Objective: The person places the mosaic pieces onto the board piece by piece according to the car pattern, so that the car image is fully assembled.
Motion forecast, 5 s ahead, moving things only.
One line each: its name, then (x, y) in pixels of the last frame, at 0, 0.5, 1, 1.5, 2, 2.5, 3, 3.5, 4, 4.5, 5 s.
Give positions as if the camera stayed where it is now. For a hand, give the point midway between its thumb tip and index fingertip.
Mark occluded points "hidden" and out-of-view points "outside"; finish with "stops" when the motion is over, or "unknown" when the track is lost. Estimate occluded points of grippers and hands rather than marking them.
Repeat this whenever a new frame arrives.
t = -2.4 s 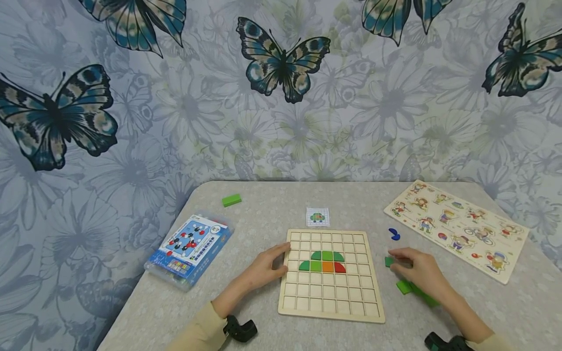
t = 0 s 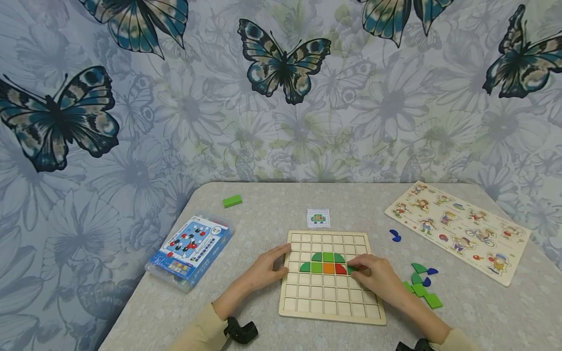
dark green quarter-circle piece: (419, 268) (419, 268) (414, 265) (408, 265) (402, 263) (401, 262) (365, 251) (306, 271) (304, 277) stops
right hand: (343, 268) (402, 258) (404, 265) (401, 262) (392, 261) (393, 261) (356, 253) (298, 275) stops

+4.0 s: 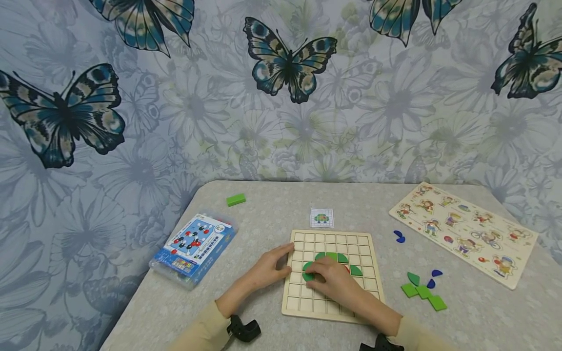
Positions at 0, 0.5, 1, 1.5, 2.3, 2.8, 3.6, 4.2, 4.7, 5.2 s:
light green square piece: (437, 303) (437, 303) (437, 303) (437, 303) (436, 299) (437, 295) (349, 268) (321, 276) stops
right hand: (298, 280) (298, 279) (300, 277) (371, 259) (422, 298) (428, 298) (339, 268) (313, 277) stops

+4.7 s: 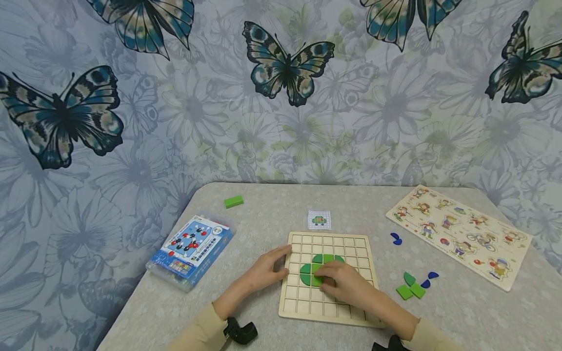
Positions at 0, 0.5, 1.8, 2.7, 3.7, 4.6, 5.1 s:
light green square piece: (405, 292) (405, 292) (402, 291) (333, 278) (329, 282) stops
right hand: (309, 281) (310, 280) (393, 290) (326, 278) (321, 282) (395, 281) (407, 290)

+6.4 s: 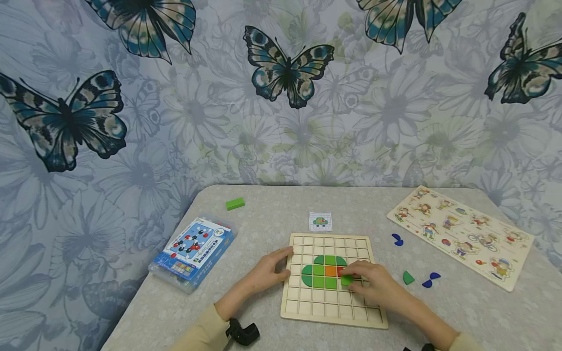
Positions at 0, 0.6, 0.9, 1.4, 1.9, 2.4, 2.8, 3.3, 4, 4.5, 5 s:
dark green quarter-circle piece: (408, 278) (408, 278) (408, 278) (408, 278) (407, 277) (404, 275) (402, 274) (401, 275) (360, 280) (355, 284) (354, 284)
right hand: (336, 279) (334, 282) (334, 283) (379, 269) (396, 280) (393, 277) (393, 274) (392, 274) (350, 279) (346, 283) (346, 284)

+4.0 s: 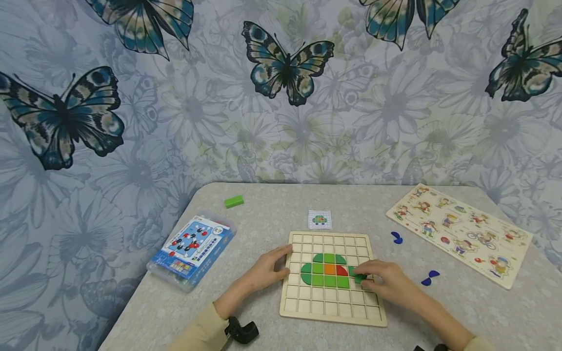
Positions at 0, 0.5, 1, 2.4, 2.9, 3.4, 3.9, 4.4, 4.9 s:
blue semicircle piece: (398, 241) (398, 241) (398, 241) (397, 242) (399, 243) (356, 253) (318, 293) stops
right hand: (349, 277) (345, 281) (345, 282) (389, 241) (390, 242) (348, 254) (308, 294) (306, 296) (312, 285)

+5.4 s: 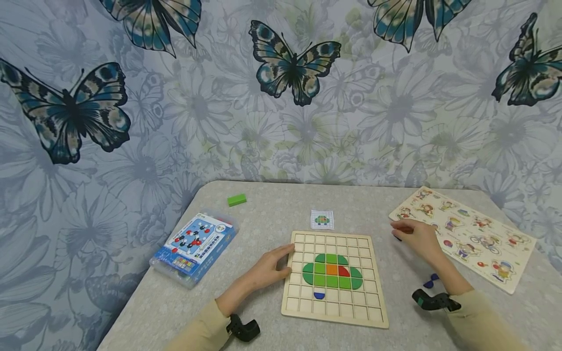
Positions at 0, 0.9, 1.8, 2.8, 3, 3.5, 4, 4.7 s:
blue semicircle piece: (397, 237) (397, 235) (320, 285) (319, 290) stops
right hand: (384, 228) (389, 235) (312, 283) (339, 270) (391, 255) (424, 271) (424, 273) (421, 268)

